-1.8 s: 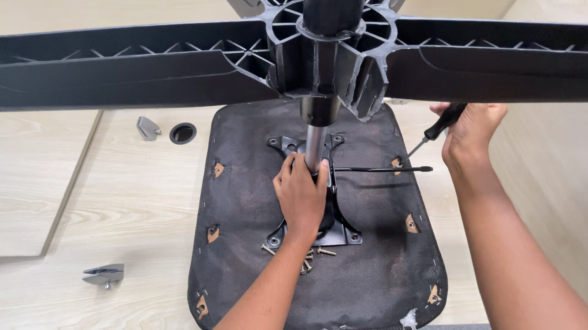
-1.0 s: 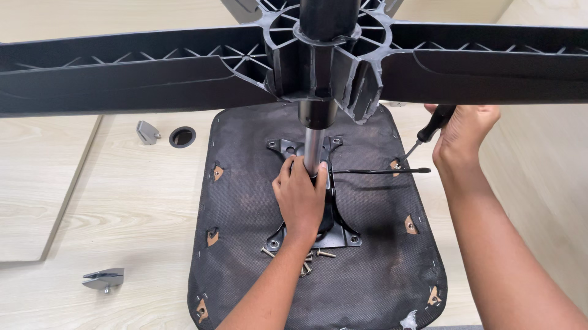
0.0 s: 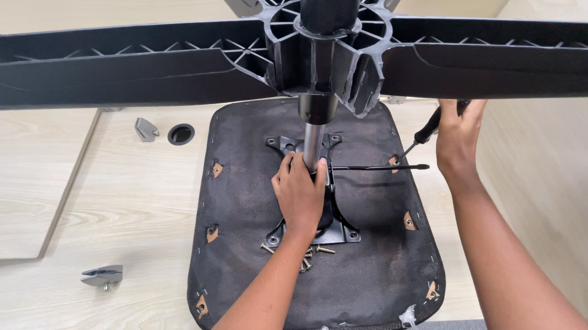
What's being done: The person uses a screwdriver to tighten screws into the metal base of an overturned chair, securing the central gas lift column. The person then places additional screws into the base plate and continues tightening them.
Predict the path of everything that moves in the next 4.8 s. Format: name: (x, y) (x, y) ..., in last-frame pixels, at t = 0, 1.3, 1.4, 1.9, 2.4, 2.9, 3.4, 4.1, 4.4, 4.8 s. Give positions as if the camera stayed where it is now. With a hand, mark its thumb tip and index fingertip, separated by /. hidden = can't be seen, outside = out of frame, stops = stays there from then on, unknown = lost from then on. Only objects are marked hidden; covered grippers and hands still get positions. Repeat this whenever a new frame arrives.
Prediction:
right hand: (446, 86)/(463, 77) (443, 101)/(453, 92) (445, 106)/(454, 103) (426, 118)/(442, 103) (430, 118)/(457, 96) (451, 115)/(467, 99) (454, 114)/(464, 98) (448, 119)/(460, 102) (441, 110)/(460, 102) (441, 111)/(460, 99)

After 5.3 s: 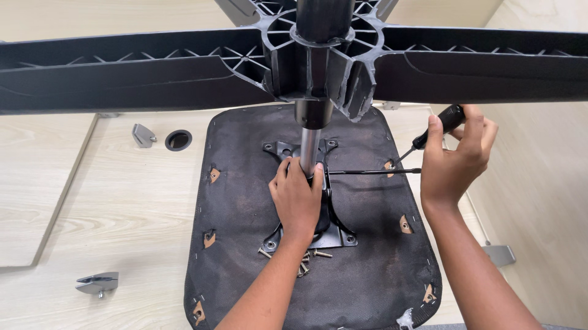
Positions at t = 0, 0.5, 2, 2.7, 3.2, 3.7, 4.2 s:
right hand: (436, 118)/(458, 105) (435, 120)/(453, 108) (433, 112)/(452, 106) (438, 114)/(444, 107) (440, 112)/(457, 102) (425, 114)/(443, 108) (432, 120)/(452, 112)

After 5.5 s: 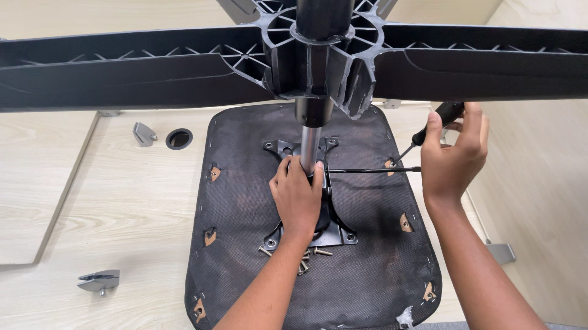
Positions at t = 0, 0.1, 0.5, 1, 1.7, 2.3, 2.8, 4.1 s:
black-handled screwdriver: (422, 136) (422, 136) (424, 135) (426, 137) (425, 137) (423, 136) (431, 136) (400, 165)
metal screw: (393, 163) (393, 163) (393, 164) (394, 164) (394, 164) (393, 164) (395, 164) (346, 191)
left hand: (320, 166)/(303, 161) (320, 165)/(302, 159) (320, 166)/(302, 161) (320, 166)/(303, 162) (320, 166)/(303, 161) (320, 166)/(302, 161) (321, 166)/(301, 160) (354, 198)/(343, 195)
right hand: (436, 114)/(456, 105) (440, 123)/(457, 104) (445, 120)/(457, 107) (445, 118)/(460, 108) (430, 115)/(459, 106) (437, 113)/(458, 97) (455, 113)/(462, 111) (441, 148)/(446, 137)

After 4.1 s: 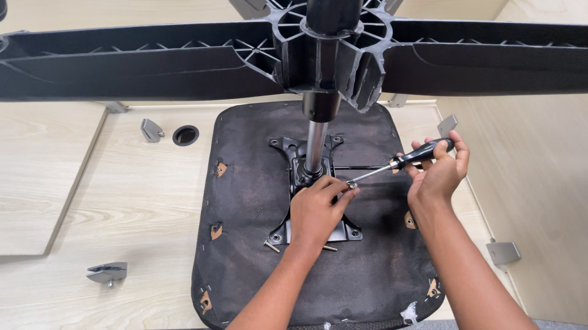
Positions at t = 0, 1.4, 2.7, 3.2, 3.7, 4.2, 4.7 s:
black-handled screwdriver: (404, 160) (400, 188) (397, 198) (396, 201) (394, 215) (376, 222) (372, 222)
metal screw: hidden hidden (312, 244) (316, 227) (306, 221) (301, 231) (295, 226)
left hand: (358, 191)/(347, 189) (293, 244)/(291, 233) (312, 255)/(314, 246) (310, 230)/(313, 219) (313, 223)/(306, 216) (308, 232)/(301, 227) (301, 227)/(296, 219)
right hand: (446, 144)/(451, 132) (419, 144)/(413, 131) (408, 152)/(403, 142) (408, 154)/(404, 145) (407, 163)/(396, 156) (355, 193)/(374, 172) (379, 182)/(386, 199)

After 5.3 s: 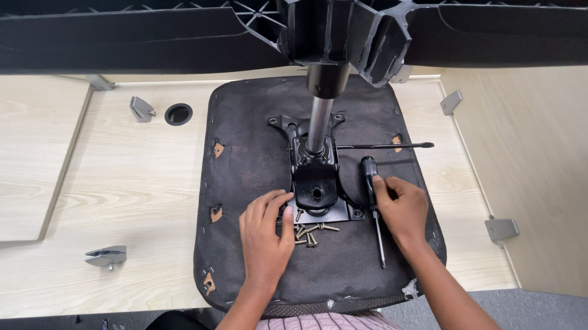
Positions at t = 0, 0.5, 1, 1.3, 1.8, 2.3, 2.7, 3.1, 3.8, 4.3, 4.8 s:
black-handled screwdriver: (374, 205) (374, 205) (376, 211) (378, 208) (382, 205) (382, 205) (390, 189) (396, 166) (390, 177) (383, 186) (385, 183)
metal screw: (299, 215) (303, 215) (335, 217) (354, 219) (357, 210) stops
left hand: (290, 210)/(289, 195) (308, 216)/(298, 210) (331, 220)/(335, 211) (356, 223)/(354, 213) (356, 213)/(357, 203) (356, 214)/(358, 206) (358, 216)/(360, 209) (357, 217)/(360, 209) (359, 216)/(357, 207) (363, 213)/(359, 205) (364, 213)/(359, 206)
right hand: (378, 180)/(384, 200) (356, 179)/(380, 173) (365, 178)/(377, 181) (367, 176)/(378, 179) (376, 172)/(380, 181) (377, 171)/(381, 180) (395, 154)/(389, 161) (416, 133)/(412, 130) (404, 154)/(412, 145) (389, 161)/(415, 130) (382, 145)/(414, 143)

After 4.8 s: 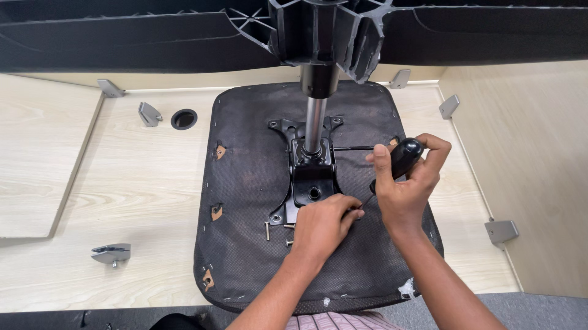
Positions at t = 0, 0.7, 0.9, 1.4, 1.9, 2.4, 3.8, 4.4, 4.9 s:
right hand: (379, 145)/(409, 143) (407, 162)/(414, 131) (410, 151)/(406, 141) (416, 154)/(414, 142) (409, 153)/(404, 141) (386, 142)/(393, 147) (411, 152)/(392, 143) (381, 169)/(403, 149) (382, 178)/(396, 152)

